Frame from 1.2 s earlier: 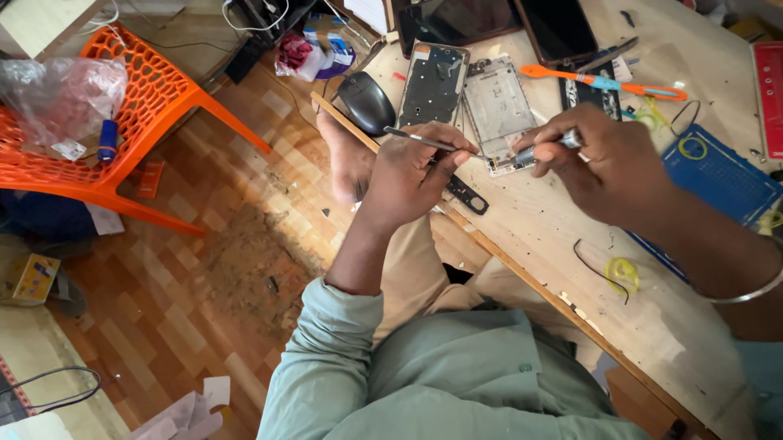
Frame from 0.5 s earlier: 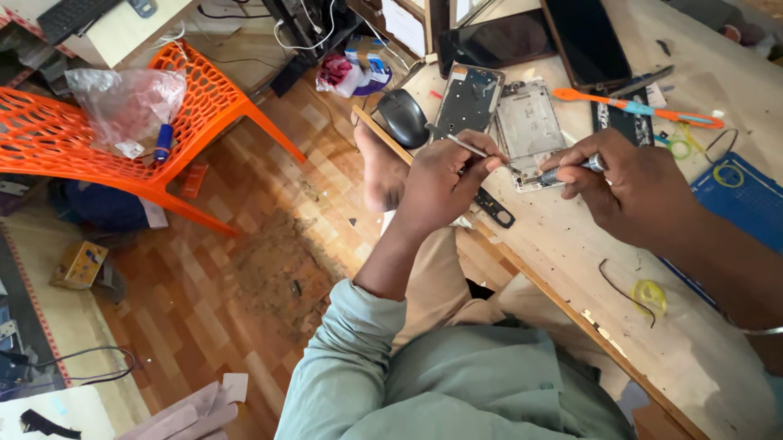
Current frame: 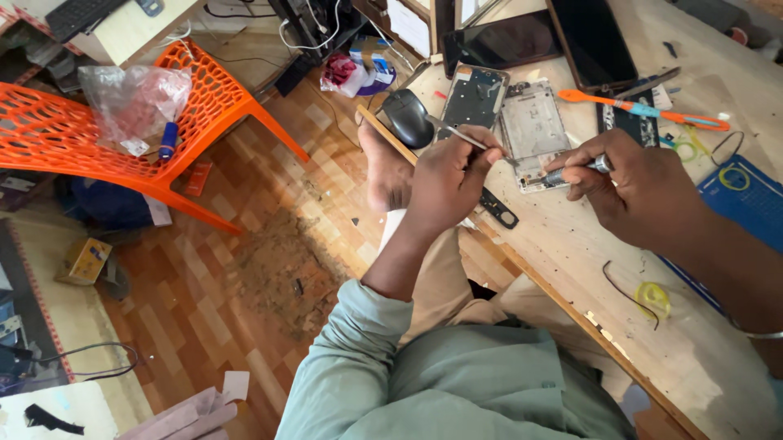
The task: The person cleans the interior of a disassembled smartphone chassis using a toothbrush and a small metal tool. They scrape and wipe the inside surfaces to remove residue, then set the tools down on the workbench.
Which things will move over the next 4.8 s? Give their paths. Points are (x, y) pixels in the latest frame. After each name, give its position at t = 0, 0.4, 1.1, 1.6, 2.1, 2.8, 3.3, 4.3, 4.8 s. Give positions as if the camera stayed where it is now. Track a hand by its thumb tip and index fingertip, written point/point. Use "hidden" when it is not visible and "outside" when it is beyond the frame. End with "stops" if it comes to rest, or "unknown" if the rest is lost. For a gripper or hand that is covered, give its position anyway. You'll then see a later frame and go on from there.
thin metal spudger tool: (469, 139) (498, 99) (500, 113) (503, 114) (506, 116) (507, 113) (498, 108) (500, 113) (512, 113)
left hand: (498, 152)/(491, 153) (503, 133)/(511, 115) (519, 135)/(510, 137) (521, 134)/(510, 136) (521, 136)/(510, 137) (523, 137)/(511, 140) (518, 131)/(507, 131) (521, 127)/(508, 130) (527, 133)/(516, 133)

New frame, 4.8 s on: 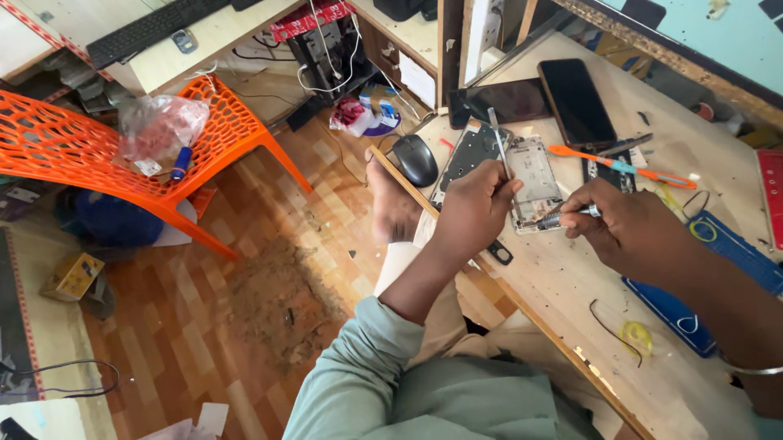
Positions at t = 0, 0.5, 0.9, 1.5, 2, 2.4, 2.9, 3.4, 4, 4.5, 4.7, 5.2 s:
thin metal spudger tool: (504, 163) (497, 168) (501, 169) (489, 163) (498, 166) (494, 171) (504, 165) (504, 173) (501, 179) (519, 196) (519, 199) (516, 204)
small silver pointed tube tool: (568, 216) (567, 217) (565, 221) (565, 219) (566, 219) (566, 219) (568, 219) (579, 218) (604, 208) (599, 212) stops
white and silver phone chassis: (531, 182) (531, 182) (531, 182) (531, 182) (531, 182) (531, 182) (531, 182) (531, 182) (544, 245) (548, 250) stops
left hand: (517, 181)/(507, 181) (512, 182)/(501, 183) (514, 185)/(505, 185) (511, 181)/(500, 180) (514, 183)/(504, 182) (510, 181)/(501, 181) (517, 187)/(507, 186) (519, 190)/(507, 191) (512, 182)/(500, 181) (536, 215)/(525, 207) stops
right hand: (566, 221)/(573, 210) (565, 227)/(573, 209) (564, 227)/(571, 211) (563, 227)/(573, 210) (563, 227)/(573, 209) (565, 226)/(572, 209) (569, 228)/(575, 209) (573, 221)/(583, 210) (599, 203)/(605, 205) (592, 210)/(606, 203) stops

